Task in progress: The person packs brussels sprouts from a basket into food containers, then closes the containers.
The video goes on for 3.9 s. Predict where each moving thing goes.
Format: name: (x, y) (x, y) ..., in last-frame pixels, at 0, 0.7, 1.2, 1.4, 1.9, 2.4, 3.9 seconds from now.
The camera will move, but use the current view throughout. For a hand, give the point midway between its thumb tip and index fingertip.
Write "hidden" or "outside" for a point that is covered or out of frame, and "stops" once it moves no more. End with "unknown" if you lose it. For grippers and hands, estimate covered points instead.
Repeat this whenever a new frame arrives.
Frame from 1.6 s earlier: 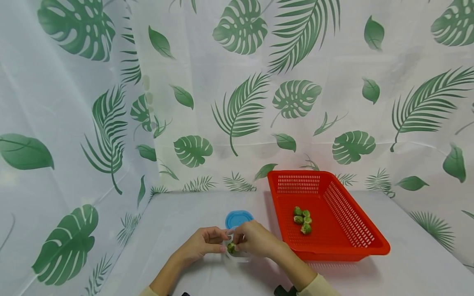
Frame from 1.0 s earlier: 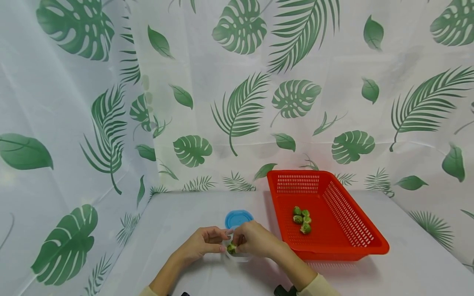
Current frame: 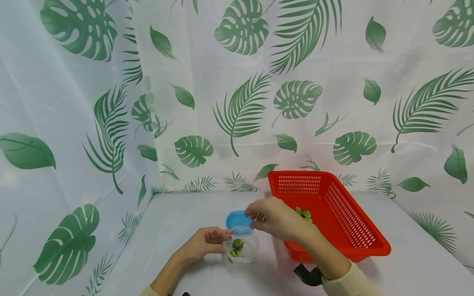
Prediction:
right hand: (255, 222) (283, 214) (311, 220) (319, 225) (325, 227) (330, 232) (333, 247)

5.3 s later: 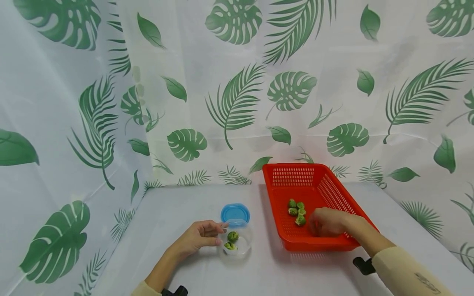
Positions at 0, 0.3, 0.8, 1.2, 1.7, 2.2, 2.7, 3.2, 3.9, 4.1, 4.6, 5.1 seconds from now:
right hand: (322, 233) (316, 220) (313, 213) (311, 208) (303, 199) (299, 192) (296, 191) (293, 193) (296, 197) (296, 198) (296, 201) (298, 203)

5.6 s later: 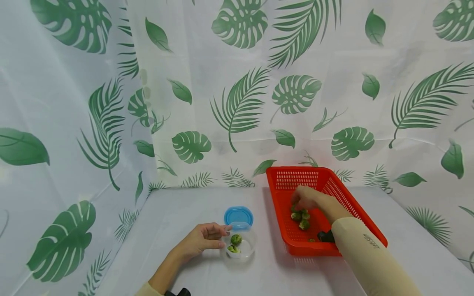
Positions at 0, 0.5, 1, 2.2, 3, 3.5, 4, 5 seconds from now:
brussels sprout: (294, 209) (293, 208) (292, 206) (286, 193) (275, 184) (263, 181) (253, 185) (245, 198)
right hand: (300, 207) (298, 207) (298, 206) (293, 191) (284, 182) (274, 180) (262, 183) (254, 196)

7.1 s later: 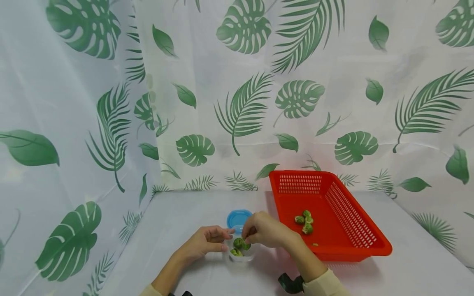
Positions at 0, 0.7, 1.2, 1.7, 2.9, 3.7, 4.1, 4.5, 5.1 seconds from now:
right hand: (251, 240) (249, 248) (249, 250) (251, 249) (248, 239) (250, 217) (255, 207) (261, 198) (277, 187)

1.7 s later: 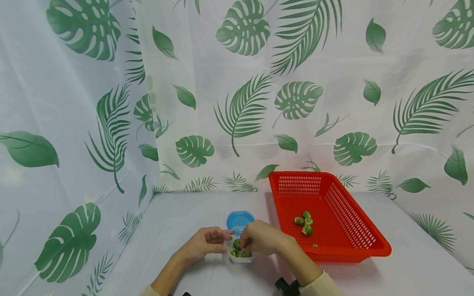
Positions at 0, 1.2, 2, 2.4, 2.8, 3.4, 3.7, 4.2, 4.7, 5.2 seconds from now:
right hand: (250, 250) (248, 240) (250, 218) (255, 208) (261, 199) (276, 187) (285, 183) (291, 184) (294, 195) (301, 201)

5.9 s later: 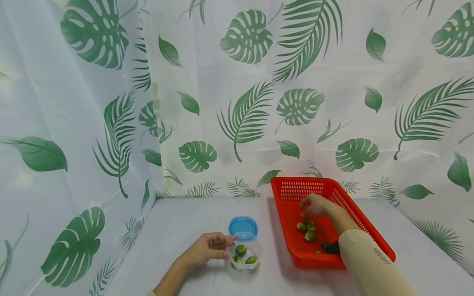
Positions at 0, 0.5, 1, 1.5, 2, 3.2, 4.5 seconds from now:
brussels sprout: (309, 221) (309, 221) (308, 221) (309, 220) (306, 216) (284, 193) (263, 200)
right hand: (308, 212) (311, 217) (313, 219) (314, 219) (309, 212) (288, 191) (269, 200)

